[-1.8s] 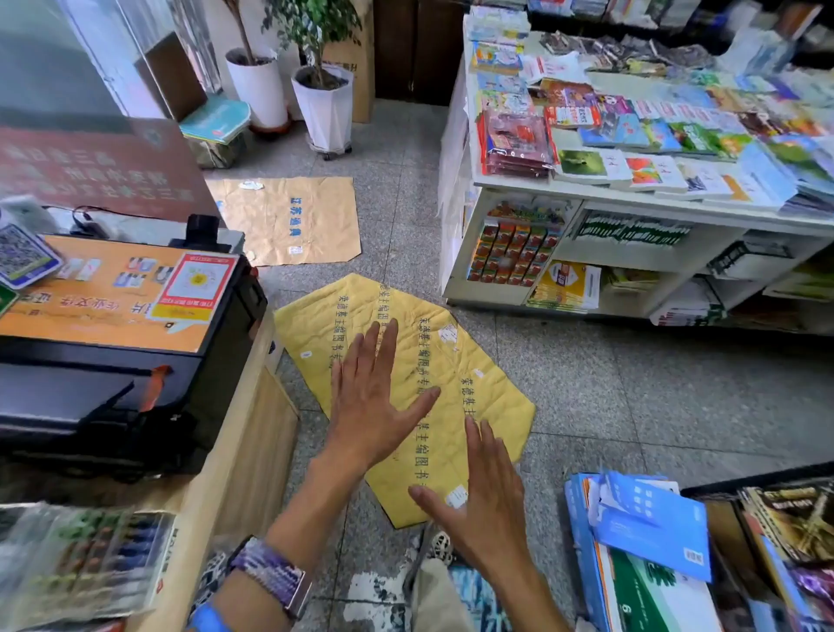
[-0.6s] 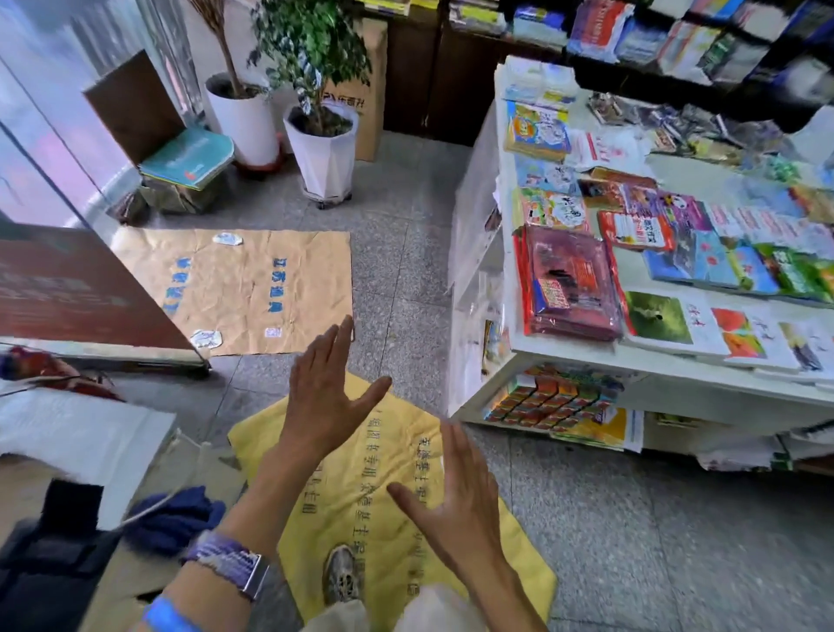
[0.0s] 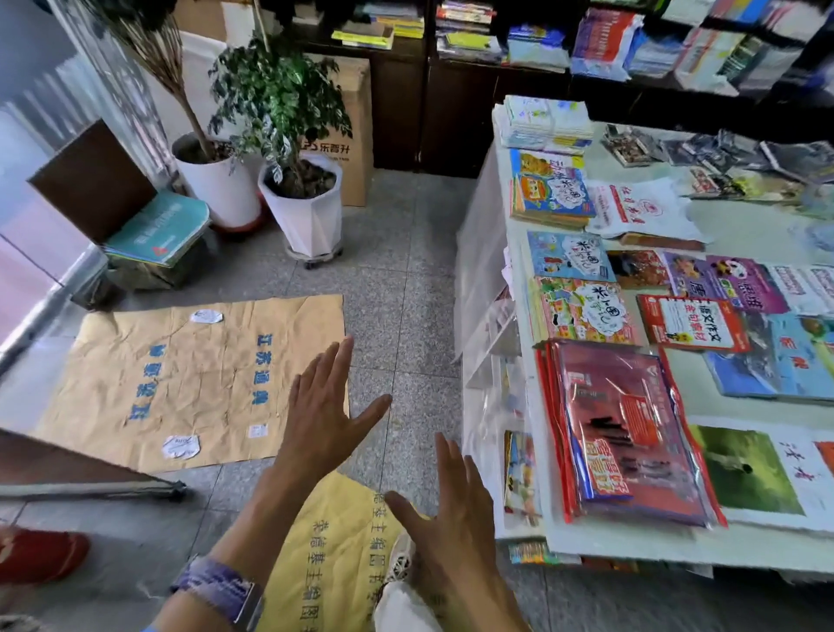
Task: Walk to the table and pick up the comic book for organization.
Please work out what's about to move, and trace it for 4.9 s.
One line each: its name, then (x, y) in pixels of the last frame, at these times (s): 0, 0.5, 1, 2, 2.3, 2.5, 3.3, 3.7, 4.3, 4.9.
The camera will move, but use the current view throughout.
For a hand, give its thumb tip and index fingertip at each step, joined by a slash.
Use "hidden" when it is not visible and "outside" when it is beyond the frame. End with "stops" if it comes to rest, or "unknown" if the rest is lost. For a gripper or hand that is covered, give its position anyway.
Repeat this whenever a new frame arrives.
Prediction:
left hand: (386, 396)/(346, 338) (408, 219)/(382, 185) (415, 111)/(398, 89) (446, 18)/(434, 6) (457, 4)/outside outside (580, 8)/outside (638, 9)/outside (702, 22)/(720, 17) (777, 54)/(804, 51)
right hand: (394, 496)/(446, 429) (411, 281)/(444, 257) (408, 158)/(438, 156) (441, 52)/(461, 64) (446, 35)/(468, 45) (457, 32)/(480, 40) (550, 26)/(570, 42) (599, 19)/(617, 43) (666, 31)/(679, 58) (737, 64)/(749, 87)

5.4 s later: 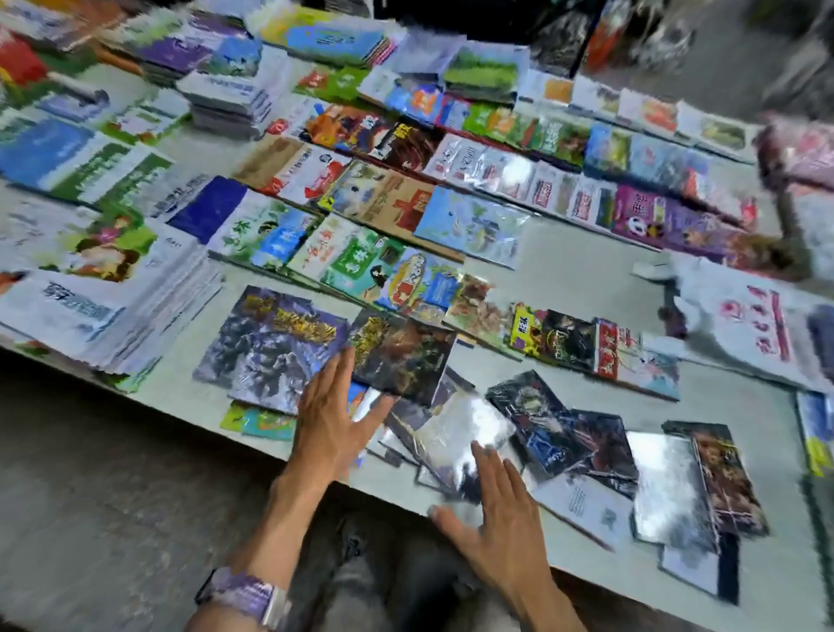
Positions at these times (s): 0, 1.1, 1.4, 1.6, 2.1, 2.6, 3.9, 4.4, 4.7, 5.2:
dark manga volume 11 with blond man: (537, 420) (529, 408) (533, 412) (539, 419) (531, 428) (505, 426) (552, 378) (543, 398) (607, 420) (614, 437)
dark manga with red figure cover: (601, 444) (601, 444) (601, 444) (601, 444) (583, 433) (569, 459) (556, 441) (578, 444) (562, 447) (587, 478)
left hand: (389, 398)/(349, 345) (534, 459)/(534, 430) (552, 457)/(548, 441) (551, 446)/(535, 439) (526, 450)/(521, 438) (504, 447)/(499, 439) (542, 436)/(552, 430) (560, 448)/(547, 424) (557, 448)/(549, 419) (553, 480)/(570, 475)
right hand: (437, 508)/(479, 437) (547, 430)/(582, 408) (555, 438)/(582, 411) (555, 446)/(579, 425) (596, 448)/(601, 423) (591, 455)/(604, 440) (573, 443)/(579, 440) (607, 435)/(622, 459) (609, 441)/(597, 451) (603, 470)/(598, 476)

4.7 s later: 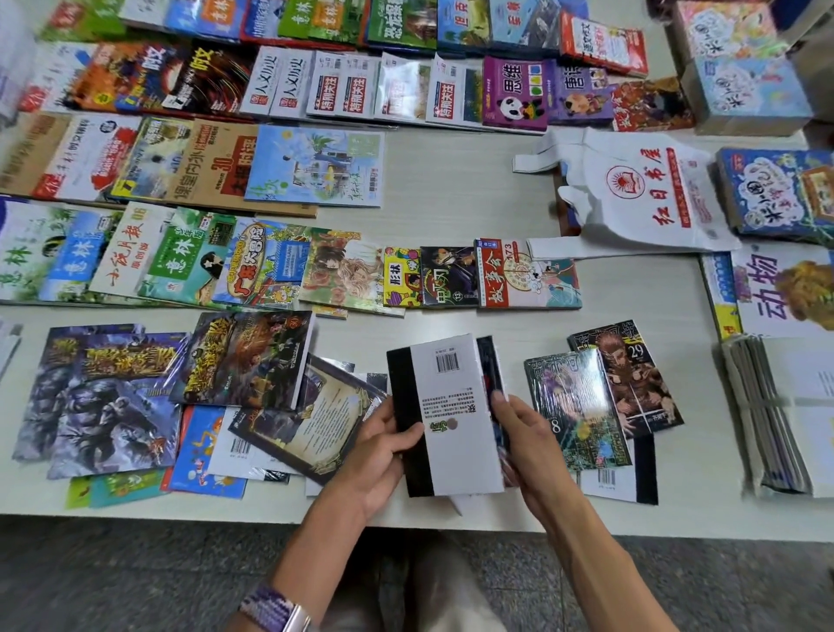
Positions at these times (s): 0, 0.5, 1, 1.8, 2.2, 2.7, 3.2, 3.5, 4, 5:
dark manga volume 11 with blond man: (489, 371) (502, 385) (430, 455) (407, 395) (425, 393) (444, 432) (438, 423) (436, 420) (426, 393) (461, 404)
dark manga with red figure cover: (446, 416) (480, 439) (447, 409) (423, 393) (436, 391) (461, 408) (455, 408) (450, 404) (440, 404) (513, 386)
manga with white back and black stripe: (459, 503) (459, 503) (459, 503) (466, 436) (470, 424) (470, 429) (464, 423) (460, 418) (451, 413) (528, 386)
left hand: (427, 430)/(421, 393) (438, 459)/(449, 453) (469, 458)/(458, 400) (414, 431)/(383, 388) (437, 426)/(413, 369) (451, 453)/(439, 395) (462, 510)/(439, 398) (441, 499)/(437, 398) (418, 450)/(440, 397) (444, 420)/(447, 406)
right hand: (486, 400)/(475, 417) (488, 433)/(480, 445) (456, 441)/(438, 416) (478, 455)/(487, 465) (480, 441)/(465, 439) (474, 420)/(462, 397) (456, 451)/(465, 410) (446, 447)/(462, 404) (440, 439)/(451, 398) (495, 406)/(477, 412)

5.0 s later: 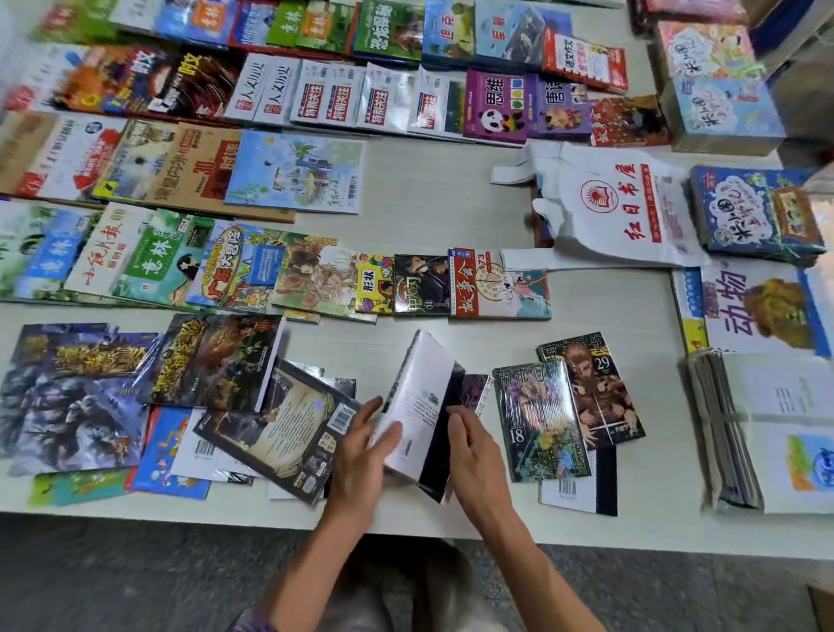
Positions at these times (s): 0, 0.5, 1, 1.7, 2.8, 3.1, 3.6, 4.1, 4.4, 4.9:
dark manga volume 11 with blond man: (420, 410) (368, 371) (374, 391) (422, 391) (437, 399) (438, 397) (428, 399) (428, 398) (429, 398) (438, 387)
dark manga with red figure cover: (467, 395) (434, 417) (433, 416) (426, 402) (442, 403) (441, 403) (432, 406) (431, 404) (432, 406) (446, 394)
manga with white back and black stripe: (480, 395) (465, 387) (461, 399) (436, 407) (451, 411) (451, 409) (440, 409) (440, 408) (442, 410) (457, 398)
green manga volume 18: (541, 421) (541, 421) (541, 421) (527, 423) (461, 418) (461, 417) (450, 413) (449, 412) (452, 413) (465, 401)
brown manga volume 29: (599, 388) (599, 388) (599, 388) (599, 388) (590, 384) (484, 422) (461, 425) (461, 424) (461, 425) (475, 408)
manga with white back and black stripe: (581, 491) (581, 491) (581, 491) (581, 491) (581, 491) (581, 491) (582, 444) (524, 425) (503, 442) (488, 415)
left hand: (401, 427)/(406, 413) (350, 415)/(387, 408) (379, 438)/(382, 452) (447, 431)/(413, 390) (474, 435)/(425, 390) (477, 434)/(425, 393) (476, 456)/(415, 397) (475, 454)/(411, 398) (473, 449)/(413, 394) (498, 441)/(425, 387)
right hand: (453, 414)/(437, 420) (444, 413)/(443, 405) (432, 435)/(463, 380) (525, 444)/(564, 433) (589, 406)/(613, 410) (474, 468)/(490, 452) (555, 470)/(602, 457) (541, 438)/(540, 433) (513, 451)/(499, 434) (493, 447)/(472, 429)

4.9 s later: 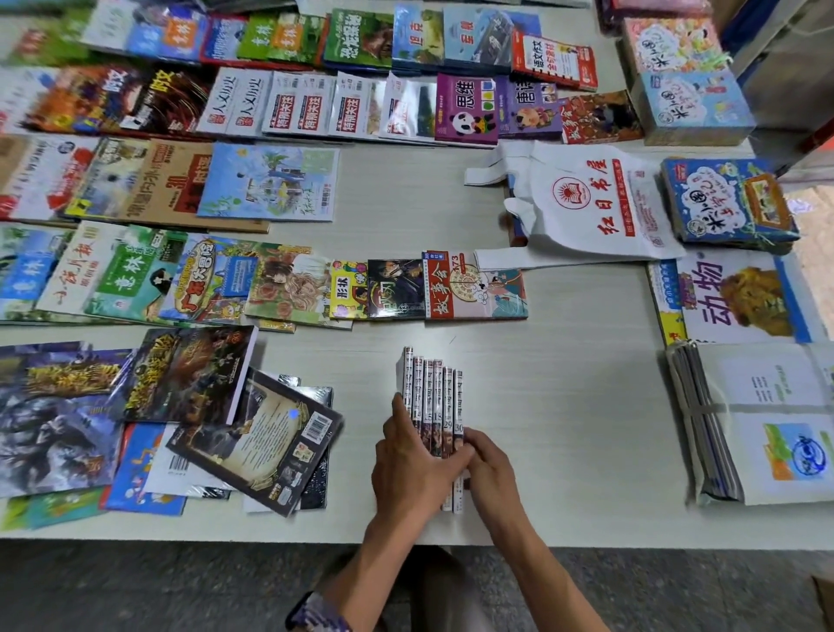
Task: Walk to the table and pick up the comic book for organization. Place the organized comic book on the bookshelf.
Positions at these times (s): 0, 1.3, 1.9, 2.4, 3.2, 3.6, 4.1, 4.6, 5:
dark manga volume 11 with blond man: (407, 391) (493, 416) (489, 456) (490, 456) (525, 425) stops
dark manga with red figure cover: (418, 397) hidden (491, 441) (488, 441) hidden hidden hidden hidden hidden
manga with white back and black stripe: (429, 401) hidden (495, 429) (487, 427) hidden hidden hidden hidden hidden
green manga volume 18: (438, 404) hidden (487, 414) (492, 414) hidden hidden hidden hidden hidden
brown manga volume 29: (448, 410) hidden (485, 401) (488, 404) hidden hidden hidden hidden hidden
manga with white back and black stripe: (459, 417) hidden (495, 391) (494, 390) hidden hidden hidden hidden hidden
dark fantasy book with gold title and orange art: (185, 374) (185, 374) (185, 374) (185, 374) (185, 374) (185, 374) (178, 378) (237, 377) (326, 398)
dark fantasy book with parchment back cover: (258, 442) (258, 442) (258, 442) (258, 442) (258, 442) (258, 442) (258, 442) (258, 442) (236, 436)
left hand: (469, 443)/(397, 392) (476, 452)/(456, 418) (483, 479)/(454, 382) (478, 461)/(464, 386) (506, 419)/(478, 411) (311, 437)/(310, 430) (181, 438)/(185, 432) (213, 428)/(209, 421) (257, 473)/(239, 458)
right hand: (468, 450)/(446, 433) (491, 432)/(512, 415) (514, 472)/(512, 394) (502, 472)/(506, 399) (539, 421)/(542, 418) (443, 438)/(448, 420) (229, 337)/(251, 319) (258, 410)/(266, 386) (341, 399)/(341, 402)

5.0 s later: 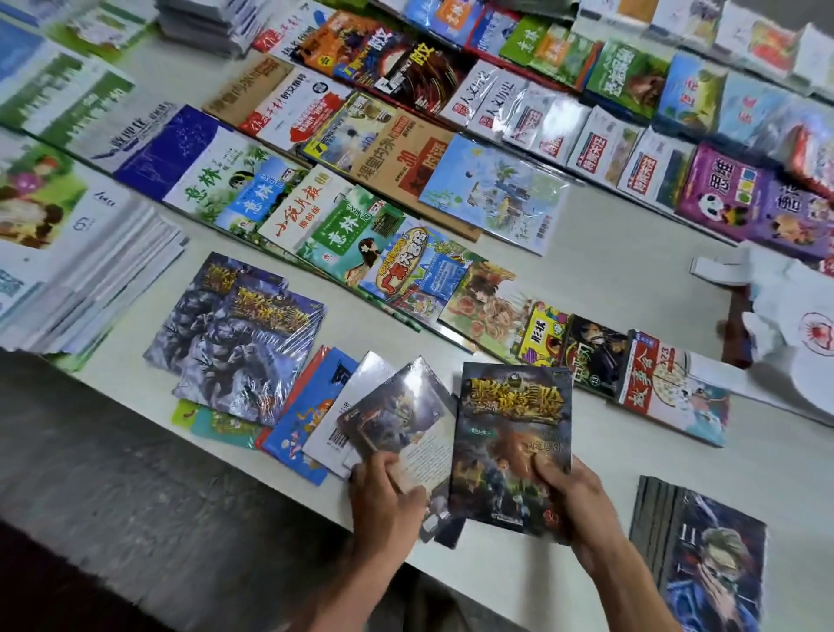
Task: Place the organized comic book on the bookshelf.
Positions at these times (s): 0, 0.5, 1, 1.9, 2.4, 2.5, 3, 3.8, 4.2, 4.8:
dark fantasy book with gold title and orange art: (512, 450) (532, 470) (559, 475) (559, 485) (502, 448) (501, 442) hidden hidden hidden hidden
dark fantasy book with parchment back cover: (404, 440) (414, 446) (510, 471) (564, 462) (536, 519) stops
bunch of three white-backed manga: (349, 417) (349, 417) (349, 417) (349, 417) (349, 417) (349, 417) (406, 434) (414, 438) (426, 443) (449, 466)
left hand: (420, 492)/(406, 468) (408, 470)/(396, 466) (540, 473)/(518, 451) (520, 507)/(526, 452) (511, 493)/(508, 458) (509, 491)/(510, 468) (342, 435)/(349, 414) (372, 428)/(365, 394) (398, 422)/(408, 430) (424, 478)/(419, 417)
right hand: (532, 461)/(525, 461) (551, 483)/(548, 483) (567, 488)/(562, 478) (601, 560)/(594, 521) (585, 535)/(583, 506) (583, 543)/(576, 516) (434, 487)/(434, 461) (377, 476)/(442, 444) (408, 448)/(434, 437) (447, 489)/(473, 450)

